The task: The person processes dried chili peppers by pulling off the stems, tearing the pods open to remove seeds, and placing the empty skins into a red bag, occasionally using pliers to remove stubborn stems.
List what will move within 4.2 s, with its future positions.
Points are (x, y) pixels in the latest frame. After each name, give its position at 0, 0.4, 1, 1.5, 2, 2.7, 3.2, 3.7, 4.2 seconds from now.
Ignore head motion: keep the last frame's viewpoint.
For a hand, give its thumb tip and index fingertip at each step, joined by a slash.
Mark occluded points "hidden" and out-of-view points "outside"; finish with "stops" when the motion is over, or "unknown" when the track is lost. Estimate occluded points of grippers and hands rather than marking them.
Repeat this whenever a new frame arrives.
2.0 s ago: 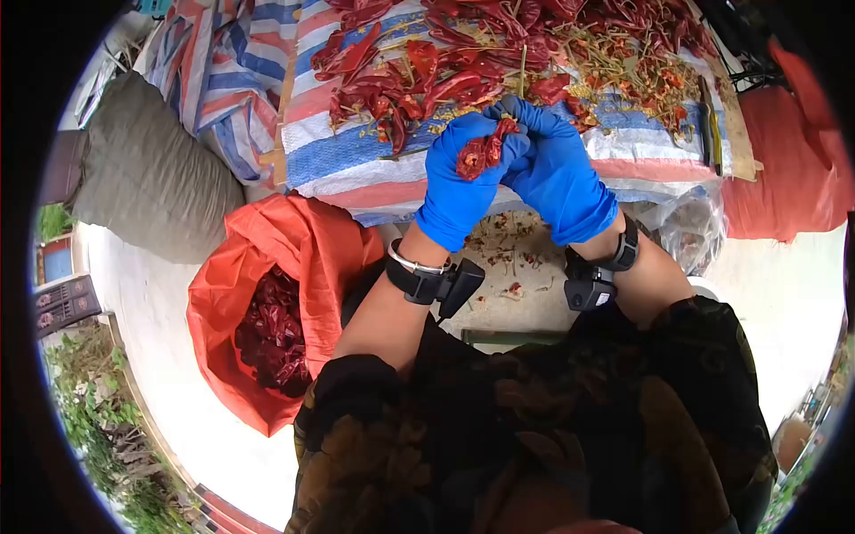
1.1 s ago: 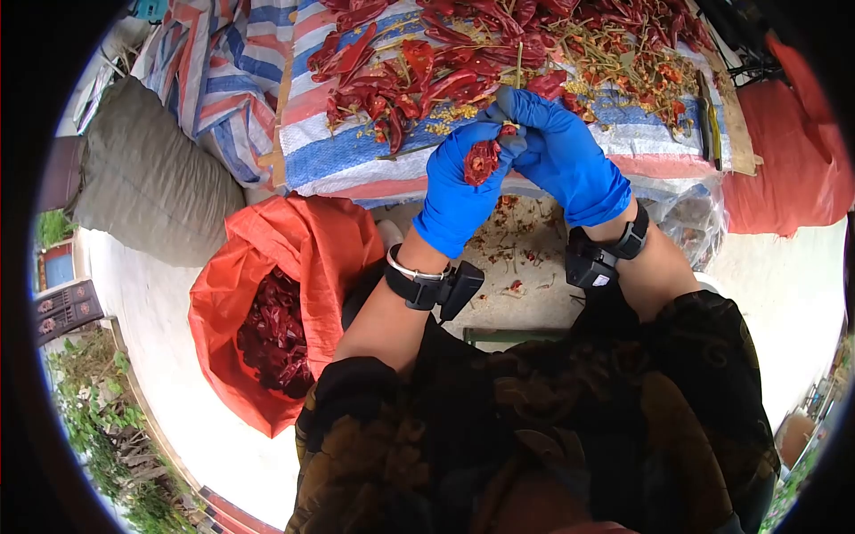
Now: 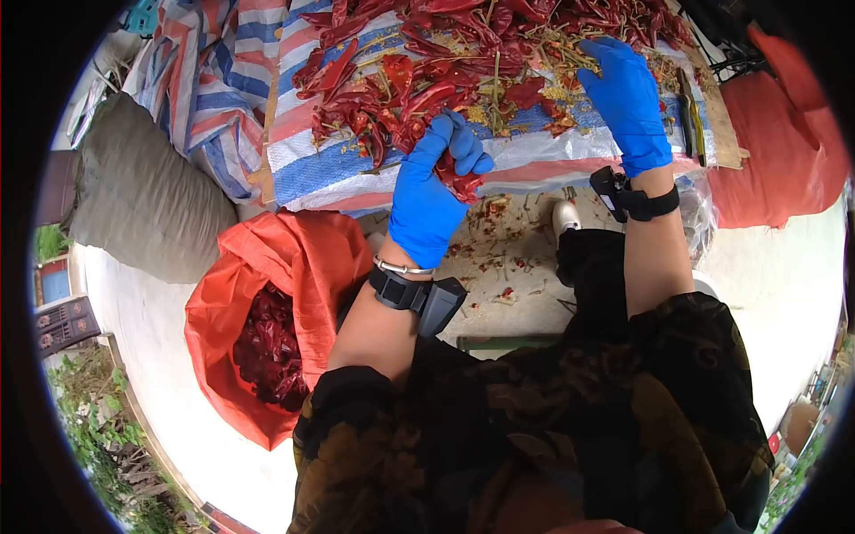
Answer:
handful of dried red chilies: (460, 179) (461, 178) (214, 286) hidden hidden hidden hidden hidden hidden
handful of dried red chilies: hidden hidden hidden (543, 77) (521, 87) (478, 134) (486, 123) (428, 121) (435, 122)
long chili stem: hidden hidden hidden hidden (492, 58) (490, 101) (464, 74) hidden hidden
left hand: (439, 123)/(457, 117) (452, 120)/(466, 122) (233, 268)/(225, 266) (254, 313)/(215, 300) (510, 117)/(479, 84) (496, 126)/(498, 120) (491, 118)/(498, 119) (436, 99)/(437, 91) (447, 99)/(453, 93)
right hand: (585, 66)/(591, 43) (555, 87)/(562, 75) (527, 104)/(510, 83) (569, 63)/(560, 49) (549, 72)/(537, 69) (494, 110)/(497, 97) (515, 84)/(498, 93) (616, 69)/(628, 44) (556, 87)/(559, 80)

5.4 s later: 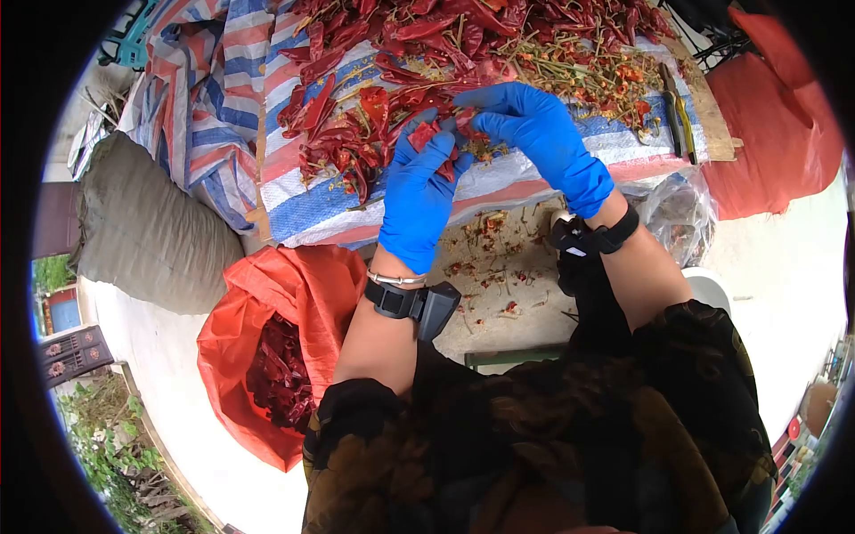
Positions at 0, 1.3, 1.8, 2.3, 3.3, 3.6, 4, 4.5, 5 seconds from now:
handful of dried red chilies: (433, 143) (402, 167) (401, 166) (419, 159) (442, 160) (417, 161) (407, 166) (400, 176) (429, 179)
tan chili stem: hidden hidden hidden (449, 112) (464, 122) (554, 30) hidden hidden hidden
left hand: (437, 138)/(435, 116) (394, 144)/(397, 121) (406, 141)/(406, 121) (446, 146)/(442, 134) (447, 149)/(445, 137) (428, 150)/(428, 138) (405, 140)/(400, 130) (393, 145)/(399, 137) (402, 137)/(433, 126)
right hand: (483, 116)/(471, 103) (497, 100)/(488, 72) (529, 62)/(504, 53) (465, 122)/(449, 108) (489, 121)/(476, 119) (569, 57)/(564, 49) (512, 95)/(498, 58) (508, 99)/(492, 78) (472, 145)/(429, 131)

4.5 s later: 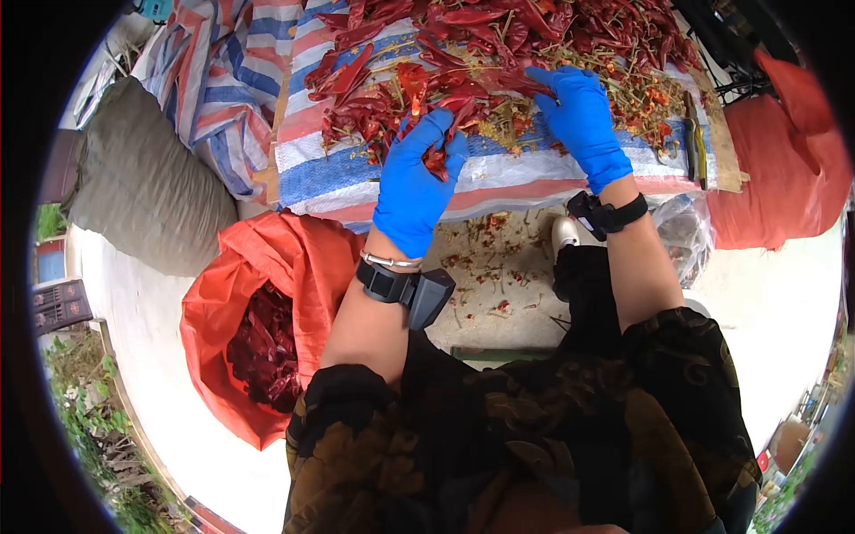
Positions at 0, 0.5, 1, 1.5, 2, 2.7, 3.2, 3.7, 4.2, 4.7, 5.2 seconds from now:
handful of dried red chilies: (434, 152) (466, 159) (467, 156) (477, 166) (458, 171) (424, 156) (421, 155) (426, 156) (428, 153) (414, 153) (397, 158)
left hand: (433, 120)/(439, 114) (449, 112)/(477, 109) (489, 138)/(491, 126) (496, 148)/(498, 137) (471, 140)/(477, 128) (407, 112)/(428, 112) (404, 108)/(426, 110) (411, 111)/(430, 115) (407, 111)/(430, 109) (401, 111)/(412, 112) (383, 111)/(395, 117)
right hand: (545, 98)/(534, 76) (513, 134)/(477, 112) (520, 126)/(502, 103) (511, 125)/(499, 124) (591, 71)/(571, 68) (535, 116)/(522, 90) (604, 84)/(601, 58) (516, 89)/(511, 70) (517, 97)/(502, 71) (503, 109)/(491, 71) (533, 89)/(526, 56)

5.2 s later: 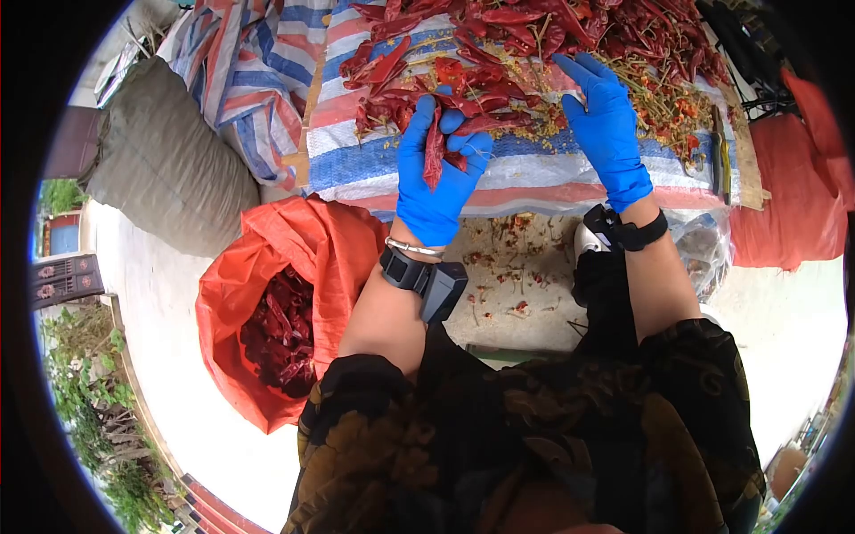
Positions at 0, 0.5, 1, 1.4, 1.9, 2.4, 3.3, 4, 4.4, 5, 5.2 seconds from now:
handful of dried red chilies: (436, 150) (362, 171) (392, 259) (341, 304) (407, 407) (353, 429) hidden hidden hidden hidden hidden
left hand: (424, 103)/(435, 109) (326, 138)/(354, 142) (342, 221)/(369, 217) (293, 294)/(320, 281) (347, 397)/(379, 384) (286, 423)/(319, 419) (221, 362)/(227, 342) (316, 206)/(334, 181) (441, 107)/(453, 88) (441, 93)/(455, 77) (443, 95)/(454, 81)
right hand: (569, 92)/(564, 60) (560, 95)/(553, 69) (462, 246)/(456, 219) (601, 223)/(581, 220) (489, 427)/(475, 382) (621, 401)/(587, 386) (702, 241)/(682, 216) (677, 151)/(702, 108) (576, 89)/(588, 28) (505, 10)/outside (479, 37)/(468, 17)

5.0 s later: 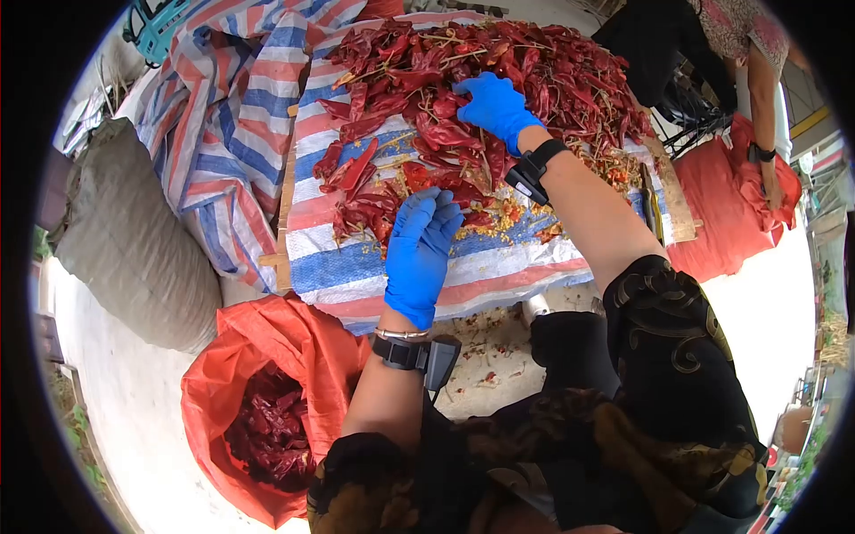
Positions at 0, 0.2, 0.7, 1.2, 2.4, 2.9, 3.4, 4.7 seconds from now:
handful of dried red chilies: hidden hidden hidden hidden (467, 209) (460, 202) (489, 231) (507, 223)
left hand: (424, 208)/(434, 191) (424, 208)/(430, 193) (423, 206)/(428, 193) (444, 209)/(446, 191) (451, 205)/(448, 204) (469, 210)/(447, 201) (501, 230)/(491, 214) (523, 236)/(512, 224)
right hand: (463, 114)/(460, 88) (444, 145)/(434, 124) (491, 150)/(468, 104) (500, 197)/(500, 161) (502, 206)/(496, 168) (501, 203)/(500, 199) (511, 210)/(510, 210) (524, 196)/(517, 199)

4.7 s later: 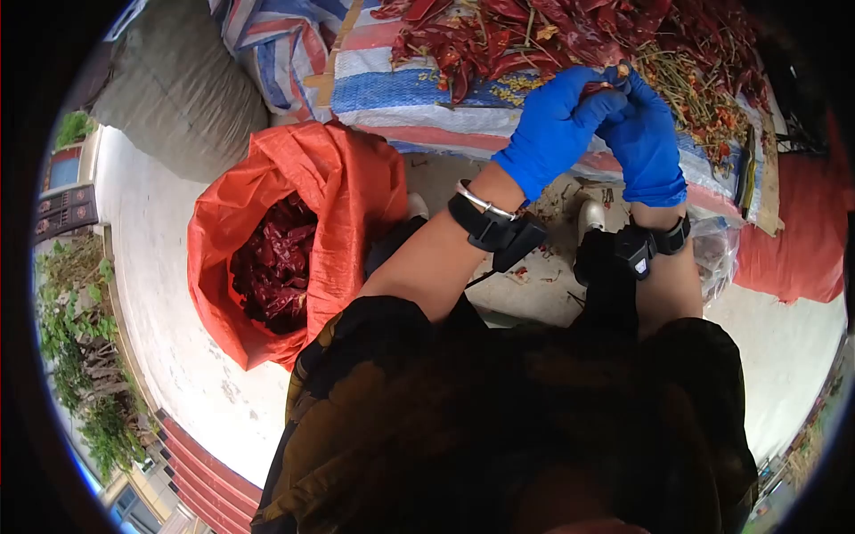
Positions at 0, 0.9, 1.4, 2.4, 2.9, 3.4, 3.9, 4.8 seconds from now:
handful of dried red chilies: (597, 88) (553, 78) (575, 102) (522, 78) (516, 82) (538, 85) (568, 109) (536, 100)
left hand: (614, 102)/(603, 86) (592, 82)/(580, 63) (581, 80)/(593, 84) (542, 45)/(538, 51) (541, 53)/(535, 55) (542, 55)/(530, 37) (597, 106)/(586, 80) (559, 70)/(558, 65)
right hand: (624, 72)/(615, 71) (625, 79)/(628, 65) (613, 73)/(602, 61) (687, 79)/(707, 59) (615, 61)/(615, 42) (571, 116)/(576, 86) (607, 77)/(610, 80) (698, 90)/(708, 74)

